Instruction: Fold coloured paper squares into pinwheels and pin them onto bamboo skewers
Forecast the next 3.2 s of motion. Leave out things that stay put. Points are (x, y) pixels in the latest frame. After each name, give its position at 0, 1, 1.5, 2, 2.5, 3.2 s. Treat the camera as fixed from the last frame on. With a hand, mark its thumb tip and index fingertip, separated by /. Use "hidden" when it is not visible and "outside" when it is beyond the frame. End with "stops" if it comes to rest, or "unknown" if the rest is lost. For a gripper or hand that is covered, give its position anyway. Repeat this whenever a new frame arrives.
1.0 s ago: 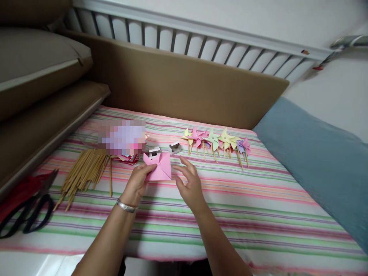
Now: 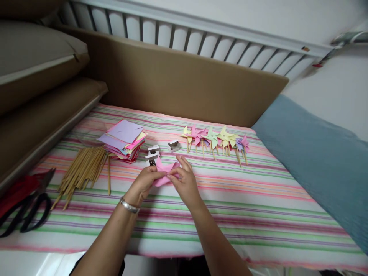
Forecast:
pink paper pinwheel: (165, 172) (171, 181) (172, 169) (157, 166) (155, 165) (165, 171)
left hand: (170, 173)/(168, 172) (171, 185)/(168, 187) (174, 171)/(174, 169) (158, 164)/(155, 163) (158, 163)/(155, 163) (169, 172)/(167, 172)
right hand: (169, 174)/(169, 175) (174, 184)/(167, 171) (174, 170)/(179, 159) (176, 170)/(177, 159) (167, 176)/(163, 175) (171, 173)/(170, 174)

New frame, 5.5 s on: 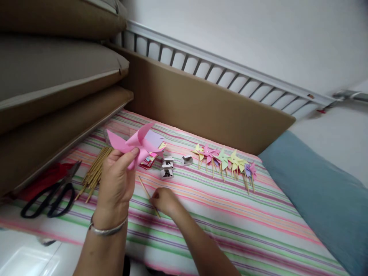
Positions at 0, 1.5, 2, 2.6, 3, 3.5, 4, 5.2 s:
pink paper pinwheel: (137, 146) (155, 153) (165, 158) (168, 162) (168, 162) (171, 165) (186, 174) (187, 177)
bamboo skewer: (149, 196) (156, 187) stops
small metal pin: hidden hidden (178, 193) (178, 193) (178, 194) (183, 185) (190, 182) (190, 181)
left hand: (141, 148)/(136, 148) (160, 154)/(157, 150) (167, 160)/(164, 160) (169, 162)/(166, 162) (170, 163)/(167, 162) (174, 166)/(172, 163) (188, 176)/(187, 174) (192, 180)/(191, 176)
right hand: (152, 198)/(153, 198) (168, 171)/(167, 170) (180, 192)/(180, 195) (181, 193)/(177, 194) (182, 195)/(177, 195) (187, 187)/(183, 186) (192, 183)/(189, 183) (191, 182)/(190, 181)

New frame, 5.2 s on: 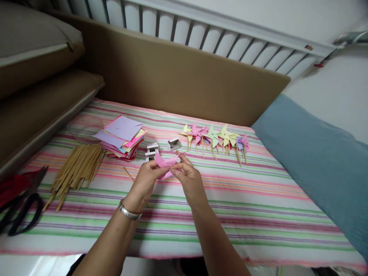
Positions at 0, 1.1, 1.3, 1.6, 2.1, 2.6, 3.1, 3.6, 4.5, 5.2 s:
pink paper pinwheel: (167, 164) (167, 165) (168, 165) (169, 166) (170, 168) (171, 168) (172, 168) (168, 167) (159, 168) (168, 171)
bamboo skewer: (133, 182) (133, 182) (133, 182) (133, 182) (133, 182) (133, 182) (133, 182) (133, 182) (175, 163) (169, 168)
left hand: (172, 167)/(172, 162) (171, 167)/(171, 163) (172, 167)/(172, 163) (174, 168)/(172, 166) (175, 169)/(173, 166) (173, 169)/(172, 167) (174, 170)/(173, 167) (171, 169)/(170, 166) (158, 167)/(157, 165) (164, 169)/(164, 167)

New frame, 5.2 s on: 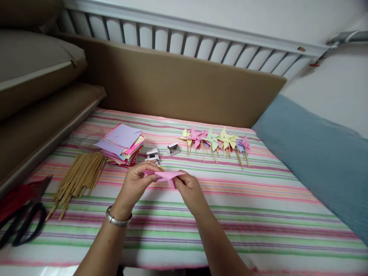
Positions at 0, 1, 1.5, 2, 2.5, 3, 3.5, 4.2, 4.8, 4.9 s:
pink paper pinwheel: (167, 176) (168, 179) (168, 177) (168, 178) (168, 177) (167, 175) (151, 164) (158, 173) (170, 182) (170, 181)
bamboo skewer: (166, 173) (168, 172) (168, 171) (167, 171) (166, 171) (179, 174) (187, 176) (179, 175) (169, 173) (169, 173)
left hand: (162, 175)/(162, 173) (164, 176)/(165, 173) (163, 175)/(164, 173) (163, 174)/(164, 174) (163, 175)/(164, 175) (163, 175)/(163, 175) (149, 165)/(145, 164) (158, 174)/(156, 177) (166, 178)/(169, 176) (166, 178)/(168, 176)
right hand: (173, 176)/(167, 180) (174, 175)/(166, 172) (174, 175)/(165, 175) (174, 175)/(165, 176) (174, 176)/(169, 185) (175, 177)/(169, 181) (188, 171)/(191, 163) (176, 174)/(171, 173) (171, 180)/(168, 174) (171, 181)/(168, 174)

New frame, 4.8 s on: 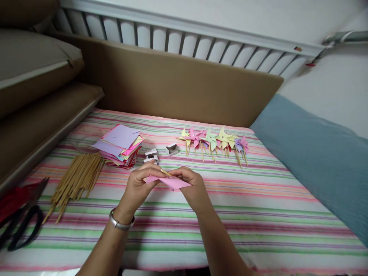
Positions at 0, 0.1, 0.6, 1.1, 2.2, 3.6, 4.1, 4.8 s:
right hand: (170, 181)/(167, 175) (170, 181)/(167, 175) (170, 180)/(168, 175) (171, 180)/(168, 175) (173, 178)/(168, 176) (172, 179)/(169, 175) (175, 179)/(169, 176) (177, 178)/(169, 173)

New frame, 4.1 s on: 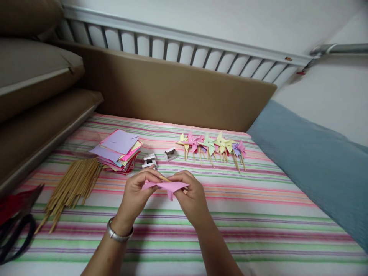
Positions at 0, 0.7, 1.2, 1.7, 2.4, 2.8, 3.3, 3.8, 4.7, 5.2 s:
pink paper pinwheel: (168, 187) (168, 187) (168, 186) (168, 186) (168, 184) (169, 184) (166, 183) (160, 175) (249, 148) (248, 147)
bamboo skewer: (166, 179) (166, 178) (165, 178) (165, 178) (162, 179) (168, 183) (176, 187) (182, 191) (247, 169) (248, 165)
left hand: (163, 184)/(161, 185) (165, 184)/(163, 185) (164, 184)/(162, 185) (165, 184)/(163, 186) (164, 184)/(162, 185) (163, 184)/(161, 185) (164, 181)/(158, 179) (159, 175)/(152, 167) unknown
right hand: (173, 185)/(167, 182) (175, 184)/(167, 179) (175, 183)/(167, 180) (175, 183)/(167, 181) (173, 184)/(168, 185) (172, 184)/(166, 183) (172, 183)/(166, 182) (189, 200)/(183, 197) (241, 177)/(241, 175) unknown

